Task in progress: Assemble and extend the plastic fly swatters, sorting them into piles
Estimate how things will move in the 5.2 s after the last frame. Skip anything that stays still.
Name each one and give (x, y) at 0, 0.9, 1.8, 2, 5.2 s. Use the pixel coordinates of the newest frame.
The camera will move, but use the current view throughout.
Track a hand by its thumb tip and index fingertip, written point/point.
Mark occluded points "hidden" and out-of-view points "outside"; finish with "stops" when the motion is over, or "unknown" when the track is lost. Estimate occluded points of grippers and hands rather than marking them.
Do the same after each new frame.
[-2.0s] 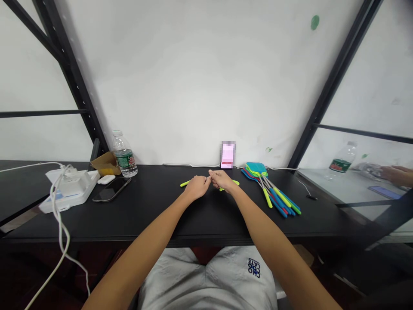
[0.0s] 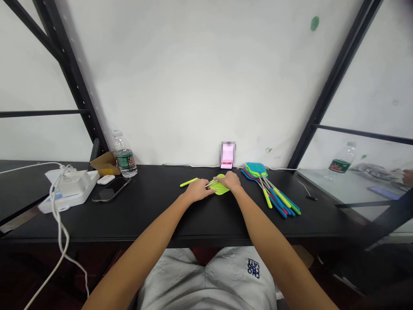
lime green swatter head: (220, 185) (218, 177) (223, 172) (223, 172) (247, 164)
lime green handle with metal rod: (193, 181) (192, 181) (193, 181) (193, 181) (204, 178)
left hand: (214, 191)/(208, 192) (210, 182)/(207, 186) (208, 180)/(207, 186) (209, 181)/(208, 187) (198, 181)/(198, 182)
right hand: (215, 180)/(223, 179) (220, 171)/(222, 174) (229, 165)/(229, 172) (229, 165)/(229, 172) unknown

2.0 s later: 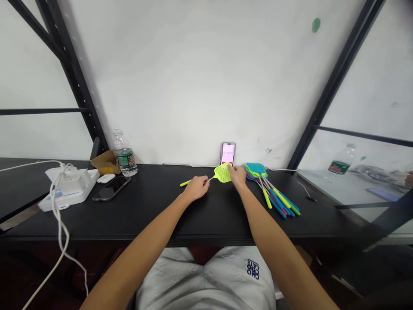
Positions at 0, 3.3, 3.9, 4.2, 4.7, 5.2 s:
lime green swatter head: (223, 172) (247, 164) (238, 164) (235, 163) (236, 164) (239, 164)
lime green handle with metal rod: (194, 181) (204, 178) (206, 181) (208, 182) (207, 182) (201, 180)
left hand: (209, 181)/(208, 187) (198, 181)/(198, 182) (207, 182)/(207, 184) (210, 181)/(209, 185) (210, 182)/(208, 186) (205, 179)/(205, 183)

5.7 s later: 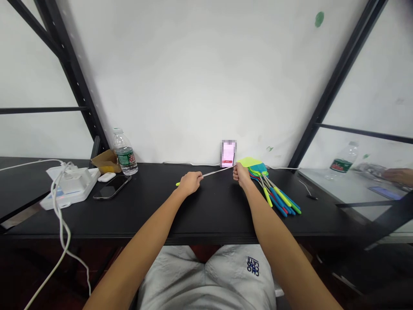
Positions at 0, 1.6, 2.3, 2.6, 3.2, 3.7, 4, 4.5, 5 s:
lime green swatter head: (249, 162) (222, 150) (194, 164) (186, 166) (182, 167) stops
lime green handle with metal rod: (201, 177) (199, 173) (186, 187) (181, 176) (178, 175) hidden hidden hidden (173, 188)
blue swatter head: (259, 168) (259, 168) (259, 168) (259, 168) (256, 165) (257, 162) (250, 157) (213, 158) (196, 169)
silver metal rod: hidden hidden hidden hidden hidden hidden (263, 171) (235, 168) (220, 177)
blue swatter handle grip: hidden hidden hidden hidden hidden hidden (282, 194) (259, 181) (239, 185)
left hand: (201, 177)/(202, 180) (201, 172)/(201, 175) (192, 179)/(188, 180) (186, 181)/(181, 179) (182, 181)/(177, 178) (182, 177)/(176, 177) (183, 174)/(177, 174) (194, 174)/(191, 177) (208, 183)/(204, 182)
right hand: (235, 163)/(237, 168) (215, 166)/(216, 173) (261, 176)/(267, 173) (262, 176)/(268, 174) (263, 176)/(267, 174) (264, 174)/(267, 172) (260, 169)/(260, 166) (232, 170)/(228, 164) (213, 175)/(211, 174)

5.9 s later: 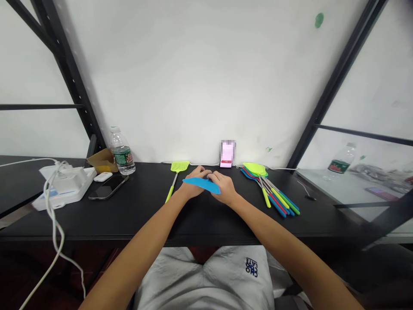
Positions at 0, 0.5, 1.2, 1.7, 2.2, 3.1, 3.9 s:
blue swatter head: (202, 185) (226, 179) (247, 167) (249, 161) (254, 158) (260, 154) (259, 154)
silver metal rod: hidden hidden (217, 175) (220, 176) (223, 177) (232, 176) (232, 177)
blue swatter handle grip: hidden hidden (206, 177) (208, 182) (208, 184) (199, 182) (206, 182)
left hand: (207, 181)/(212, 177) (211, 179)/(213, 180) (212, 182)/(213, 178) (212, 182)/(213, 183) (214, 186)/(213, 188) (201, 183)/(199, 182) (208, 182)/(207, 183)
right hand: (209, 182)/(206, 179) (212, 178)/(209, 176) (224, 169)/(220, 174) (230, 166)/(223, 173) (237, 165)/(229, 172) (243, 163)/(237, 172) (242, 164)/(236, 172)

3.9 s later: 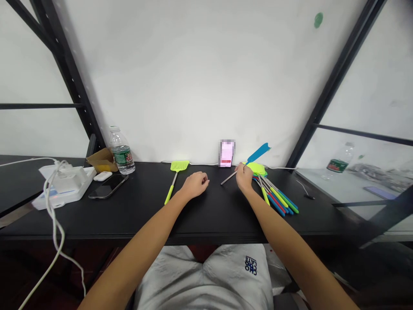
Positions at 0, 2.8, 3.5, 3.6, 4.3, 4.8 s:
blue swatter head: (258, 153) (221, 172) (221, 169) (221, 169) (222, 165) (229, 166)
silver metal rod: (231, 177) (200, 202) stops
blue swatter handle grip: (205, 181) hidden hidden hidden hidden (192, 188)
left hand: (208, 181)/(206, 183) (213, 183)/(211, 190) (214, 181)/(211, 189) (215, 181)/(211, 189) (217, 180)/(216, 187) (218, 182)/(215, 189)
right hand: (242, 163)/(235, 171) (216, 176)/(216, 181) (215, 173)/(219, 182) (215, 173)/(219, 181) (217, 169)/(220, 178) (225, 165)/(230, 173)

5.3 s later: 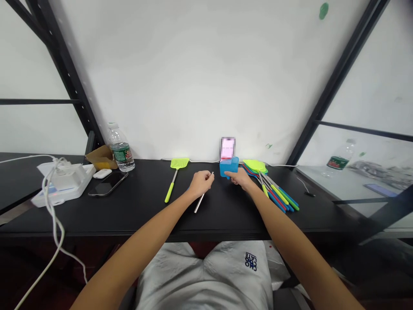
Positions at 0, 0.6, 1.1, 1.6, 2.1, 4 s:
blue swatter head: (229, 167) (221, 173) (224, 176) stops
silver metal rod: (203, 196) (201, 197) (202, 193) (201, 194) (201, 192) (229, 168)
blue swatter handle grip: (190, 187) (189, 189) (188, 189) (188, 189) hidden (197, 181)
left hand: (214, 176)/(212, 183) (211, 185)/(211, 184) (211, 186)/(211, 184) (211, 184)/(211, 184) (213, 177)/(213, 177) (199, 181)/(194, 180)
right hand: (224, 173)/(232, 175) (227, 175)/(232, 178) (230, 178)/(235, 179) (232, 177)/(235, 176) (215, 173)/(218, 185) (246, 158)/(238, 167)

